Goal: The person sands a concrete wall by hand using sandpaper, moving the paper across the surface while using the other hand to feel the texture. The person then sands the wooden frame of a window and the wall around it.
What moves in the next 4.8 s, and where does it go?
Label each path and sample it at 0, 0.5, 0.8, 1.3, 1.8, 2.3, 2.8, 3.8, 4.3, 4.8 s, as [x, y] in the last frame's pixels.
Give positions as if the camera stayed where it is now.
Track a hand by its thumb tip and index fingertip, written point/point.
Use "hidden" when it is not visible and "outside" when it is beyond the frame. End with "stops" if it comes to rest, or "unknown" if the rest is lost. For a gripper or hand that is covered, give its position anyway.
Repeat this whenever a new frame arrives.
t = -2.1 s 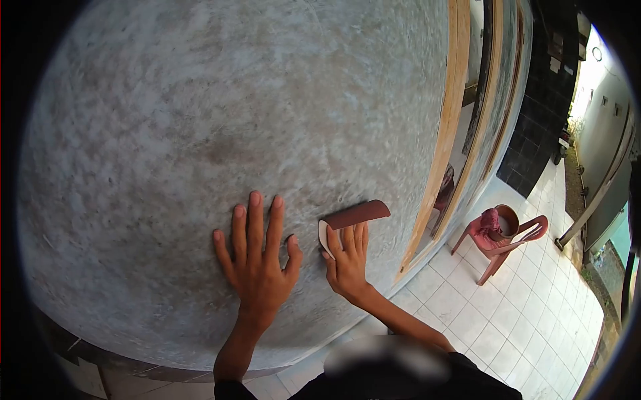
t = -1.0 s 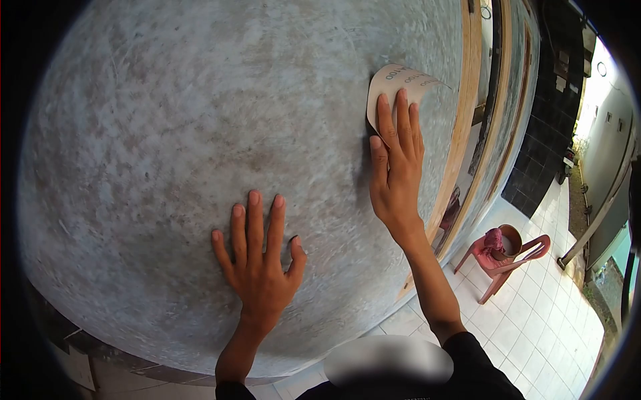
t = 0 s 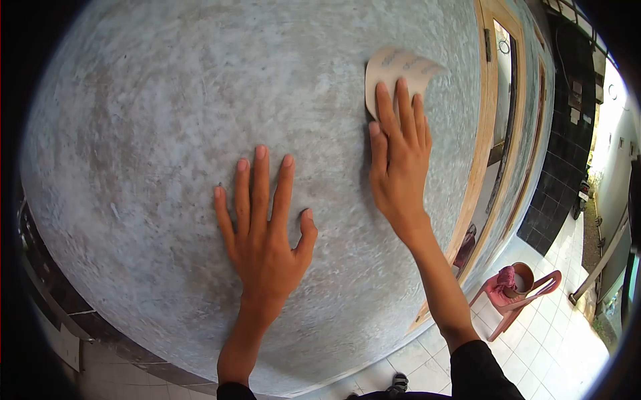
sandpaper sheet: [397, 80] [381, 105] [405, 34] [454, 50] [458, 67] [433, 80] [416, 85] [374, 80] [322, 109] [260, 137]
right hand: [375, 127]/[380, 86] [359, 151]/[364, 110] [386, 79]/[391, 42] [434, 77]/[440, 51] [432, 96]/[440, 69] [411, 116]/[419, 82] [398, 127]/[401, 90] [375, 126]/[371, 83] [334, 167]/[314, 132] [284, 189]/[254, 153]

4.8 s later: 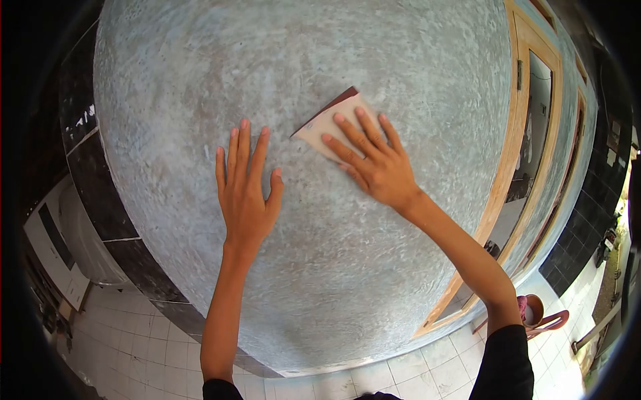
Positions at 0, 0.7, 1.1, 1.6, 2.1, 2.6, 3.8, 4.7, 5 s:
sandpaper sheet: [335, 123] [403, 33] [322, 47] [303, 43] [288, 17] [228, 36] [136, 114] [132, 118] [126, 78]
left hand: [272, 169]/[266, 129] [234, 184]/[225, 148] [219, 199]/[208, 164] [203, 206]/[190, 177] [180, 211]/[166, 181] [168, 220]/[159, 194] [166, 242]/[149, 218] [168, 243]/[149, 217] [179, 257]/[162, 232]
right hand: [344, 163]/[330, 132] [363, 81]/[365, 50] [319, 89]/[311, 58] [300, 84]/[293, 52] [284, 59]/[278, 30] [231, 77]/[222, 50] [150, 154]/[138, 135] [149, 157]/[131, 138] [142, 108]/[131, 89]

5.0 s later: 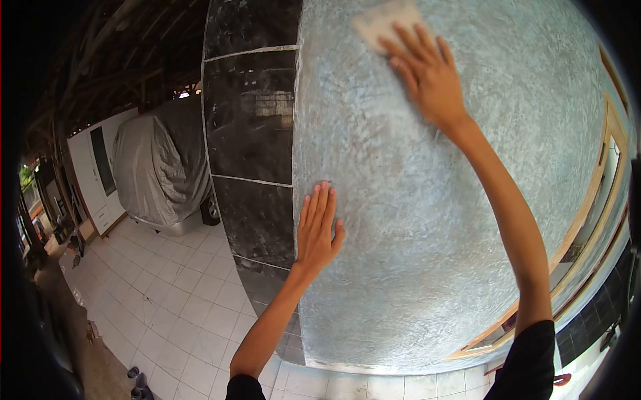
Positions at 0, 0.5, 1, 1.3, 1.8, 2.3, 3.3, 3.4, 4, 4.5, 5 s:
sandpaper sheet: [388, 24] [366, 42] [415, 16] [358, 179] [415, 139] [446, 127] [449, 126] [465, 92] [492, 144] [527, 186] [533, 214]
left hand: [337, 220]/[332, 189] [339, 232]/[334, 203] [340, 241]/[337, 211] [331, 237]/[324, 208] [346, 219]/[343, 188] [360, 194]/[355, 162] [362, 196]/[366, 163] [365, 196]/[367, 164] [375, 199]/[369, 169] [398, 212]/[390, 182] [415, 238]/[404, 212]
right hand: [395, 62]/[386, 38] [356, 99]/[345, 74] [400, 59]/[397, 35] [372, 198]/[353, 180] [414, 174]/[405, 149] [437, 160]/[435, 132] [427, 151]/[437, 123] [442, 118]/[451, 90] [464, 163]/[479, 140] [505, 200]/[519, 184] [515, 227]/[526, 213]

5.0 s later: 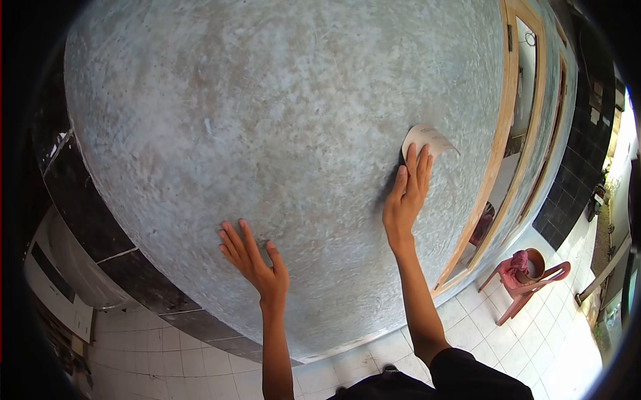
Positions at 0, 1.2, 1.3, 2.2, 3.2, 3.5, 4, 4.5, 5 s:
sandpaper sheet: [425, 143] [423, 139] [449, 93] [466, 100] [472, 85] [474, 81] [488, 30] [486, 7] outside
left hand: [268, 241]/[240, 221] [343, 164]/[322, 132] [352, 158]/[332, 125] unknown
right hand: [402, 170]/[412, 146] [411, 162]/[412, 135] [433, 121]/[434, 95] [452, 124]/[457, 99] unknown

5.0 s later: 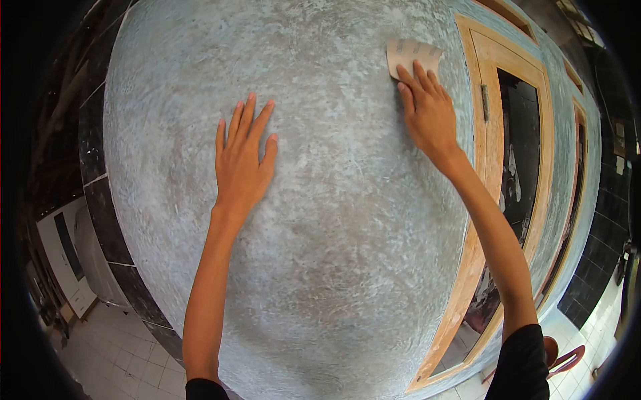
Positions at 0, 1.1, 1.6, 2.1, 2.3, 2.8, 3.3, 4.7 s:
sandpaper sheet: [412, 59] [448, 32] [435, 43] [413, 55] [447, 37] [447, 36] [447, 39] [425, 46]
right hand: [403, 87]/[402, 68] [434, 51]/[435, 37] [424, 69]/[422, 52] [413, 81]/[409, 62] [434, 60]/[432, 43] [433, 55]/[434, 41] [434, 62]/[434, 47] [414, 74]/[414, 55]

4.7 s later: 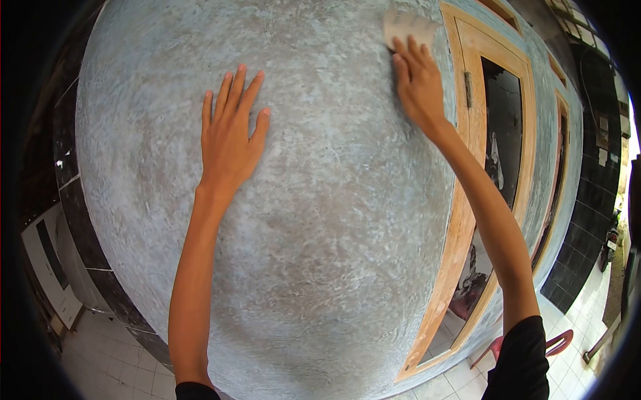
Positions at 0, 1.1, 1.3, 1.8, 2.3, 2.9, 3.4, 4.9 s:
sandpaper sheet: [409, 30] [408, 90] [444, 38] [451, 69] [449, 115] [395, 232] [369, 275] [329, 315]
right hand: [396, 59]/[397, 39] [405, 118]/[401, 93] [436, 63]/[433, 48] [442, 93]/[439, 77] [433, 145]/[438, 120] [376, 255]/[380, 231] [354, 295]/[356, 275] [326, 332]/[324, 317]

